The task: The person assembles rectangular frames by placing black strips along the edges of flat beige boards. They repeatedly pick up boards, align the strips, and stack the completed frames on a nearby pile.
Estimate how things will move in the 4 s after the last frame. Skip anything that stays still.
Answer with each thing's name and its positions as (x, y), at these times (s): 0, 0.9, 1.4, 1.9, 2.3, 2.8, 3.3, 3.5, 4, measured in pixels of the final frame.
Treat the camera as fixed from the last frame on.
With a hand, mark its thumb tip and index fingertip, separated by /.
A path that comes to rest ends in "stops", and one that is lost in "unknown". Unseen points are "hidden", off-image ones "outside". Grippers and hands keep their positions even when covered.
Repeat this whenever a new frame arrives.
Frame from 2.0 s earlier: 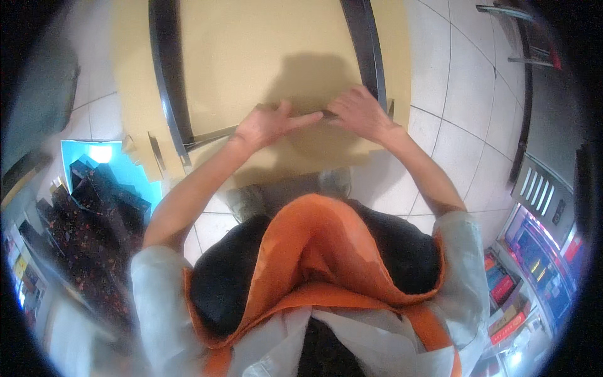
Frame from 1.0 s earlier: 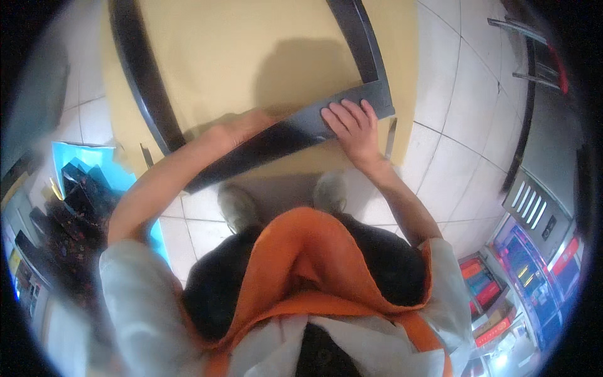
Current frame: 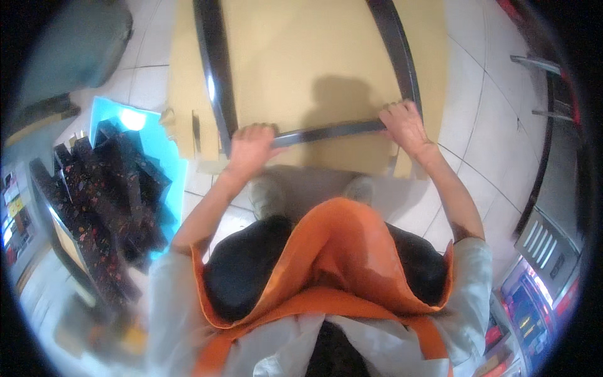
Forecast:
black-edged cardboard tray box: (301, 52) (297, 40) (265, 37) (247, 57) (286, 62) (314, 56) (312, 43) (307, 49) (307, 55)
left hand: (278, 149)/(263, 137) (259, 147)/(244, 125) (259, 128)/(238, 104) (212, 148)/(209, 124) (226, 151)/(233, 125) (232, 161)/(243, 142) (255, 129)/(257, 121) (270, 136)/(282, 125) (322, 128)/(354, 126)
right hand: (385, 130)/(387, 116) (392, 130)/(397, 115) (338, 134)/(333, 105) (353, 17)/outside (406, 95)/(409, 98) (426, 142)/(414, 126) (394, 113)/(391, 108) (386, 123)/(383, 118) (374, 132)/(374, 125)

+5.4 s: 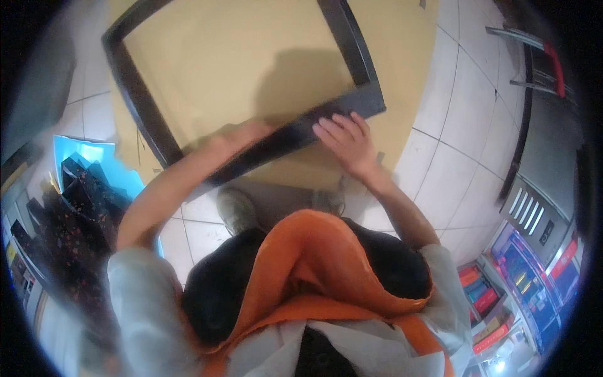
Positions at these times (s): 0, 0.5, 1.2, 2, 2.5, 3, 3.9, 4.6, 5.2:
black-edged cardboard tray box: (240, 66) (219, 82) (220, 60) (236, 55) (237, 61) (244, 53) (212, 28) (24, 207) (70, 358)
left hand: (275, 140)/(295, 125) (238, 175)/(236, 156) (218, 180)/(201, 169) (210, 178)/(198, 164) (244, 167)/(232, 152) (156, 185)/(155, 177) (154, 178)/(150, 166) (95, 309)/(89, 288) (89, 334)/(87, 323)
right hand: (336, 142)/(316, 128) (329, 123)/(316, 107) (361, 114)/(357, 94) (356, 117)/(357, 101) (367, 120)/(372, 91) (383, 89)/(388, 71) (413, 143)/(453, 129) (198, 150)/(207, 16) (216, 99)/(202, 88)

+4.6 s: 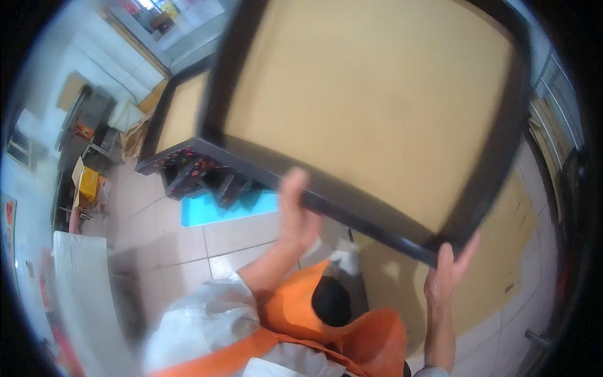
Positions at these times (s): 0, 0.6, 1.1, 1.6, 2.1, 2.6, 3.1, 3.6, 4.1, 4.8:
black-edged cardboard tray box: (372, 113) (191, 90) (210, 100) (302, 119) stops
black-edged cardboard tray box: (452, 273) (452, 273) (452, 273) (449, 238) (457, 248) (445, 225) (443, 222) (442, 225) (459, 235) (450, 246)
left hand: (286, 170)/(292, 163) (157, 121)/(165, 121) (173, 143)/(184, 140) (366, 179)/(366, 162) (353, 180)/(348, 178) (366, 186)/(360, 184) (359, 160)/(352, 155) (353, 160)/(350, 157) (323, 145)/(327, 136) (349, 213)/(356, 191)
right hand: (448, 248)/(473, 225) (427, 237)/(425, 226) (428, 287)/(422, 283) (450, 328)/(452, 330) (459, 330)/(463, 328) (461, 316)/(465, 314) (457, 313)/(465, 315) (461, 314)/(465, 316) (465, 325)/(467, 326) (442, 314)/(459, 311)

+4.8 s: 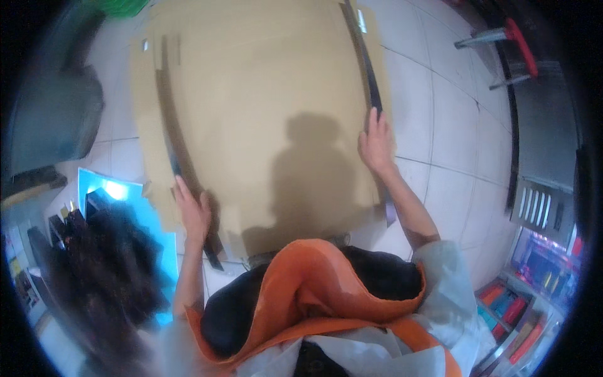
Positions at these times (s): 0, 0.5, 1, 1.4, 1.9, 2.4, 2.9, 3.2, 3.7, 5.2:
black-edged cardboard tray box: (269, 108) (270, 113) (266, 112) (274, 125) (271, 126) (277, 118) (265, 125) (269, 123) (268, 123) (233, 116)
left hand: (194, 194)/(173, 179) (194, 176)/(182, 170) (204, 168)/(194, 147) (195, 223)/(206, 203) (224, 206)/(216, 202) (245, 193)/(244, 186) (277, 186)/(311, 187) (277, 186)/(312, 183) (273, 184)/(309, 180) (275, 170)/(285, 160)
right hand: (369, 130)/(379, 110) (378, 121)/(377, 116) (359, 119)/(363, 98) (367, 113)/(374, 91) (392, 172)/(372, 158) (355, 175)/(353, 166) (341, 179)/(342, 175) (339, 180)/(339, 174) (363, 218)/(353, 218) (316, 166)/(303, 150)

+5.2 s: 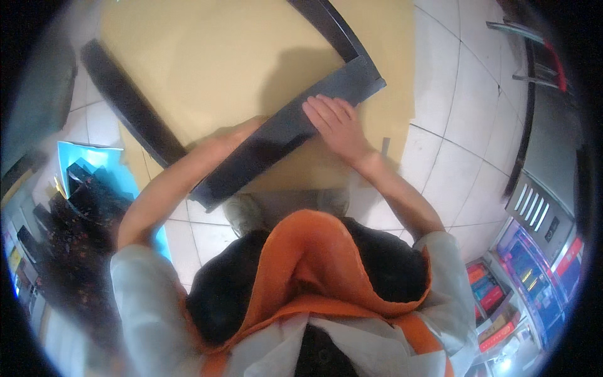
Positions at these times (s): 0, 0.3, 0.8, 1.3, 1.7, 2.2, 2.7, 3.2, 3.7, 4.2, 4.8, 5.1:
black-edged cardboard tray box: (221, 66) (221, 62) (223, 62) (241, 52) (243, 53) (240, 56) (242, 52) (272, 38) (292, 59) (268, 42) (278, 53) (280, 58)
left hand: (271, 127)/(284, 115) (240, 148)/(240, 127) (249, 169)/(239, 151) (242, 160)/(228, 153) (279, 148)/(264, 140) (216, 169)/(198, 157) (196, 172)/(174, 162) (175, 83)/(141, 75) (204, 148)/(204, 130) (198, 130)/(191, 123) (256, 136)/(263, 125) (270, 144)/(303, 132)
right hand: (321, 127)/(307, 108) (324, 124)/(310, 105) (328, 121)/(316, 102) (349, 120)/(348, 106) (359, 115)/(353, 99) (356, 120)/(344, 98) (373, 84)/(382, 63) (300, 187)/(294, 153) (391, 91)/(410, 62) (396, 104)/(394, 80) (363, 135)/(369, 130) (358, 135)/(363, 131)

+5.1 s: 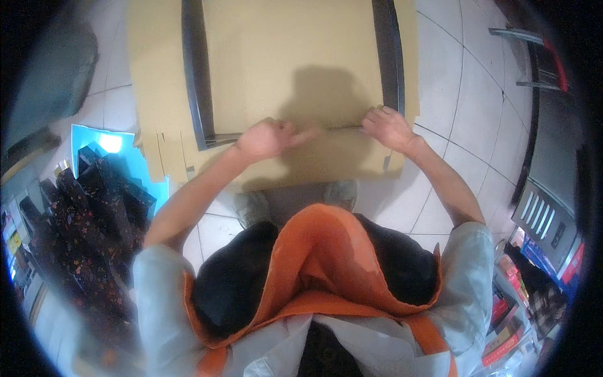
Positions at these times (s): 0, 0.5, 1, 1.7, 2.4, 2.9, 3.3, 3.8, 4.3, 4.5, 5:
black-edged cardboard tray box: (292, 55) (281, 58) (277, 58) (270, 55) (266, 54) (267, 47) (264, 45) (263, 52) (250, 30) (107, 41) hidden
left hand: (280, 135)/(312, 124) (285, 130)/(320, 124) (287, 129)/(317, 122) (295, 136)/(320, 130) (244, 156)/(241, 135) (243, 146)/(225, 131) (226, 152)/(206, 138) (189, 147)/(171, 136) (181, 151)/(165, 149) (108, 247)/(106, 205) (80, 353)/(76, 340)
right hand: (364, 130)/(370, 126) (355, 123)/(356, 115) (382, 155)/(372, 154) (351, 143)/(338, 128) (341, 132)/(329, 97) (354, 122)/(359, 105) (362, 119)/(366, 100) (391, 87)/(402, 73) (404, 98)/(403, 80) (388, 53)/(392, 27) (90, 105)/(89, 53)

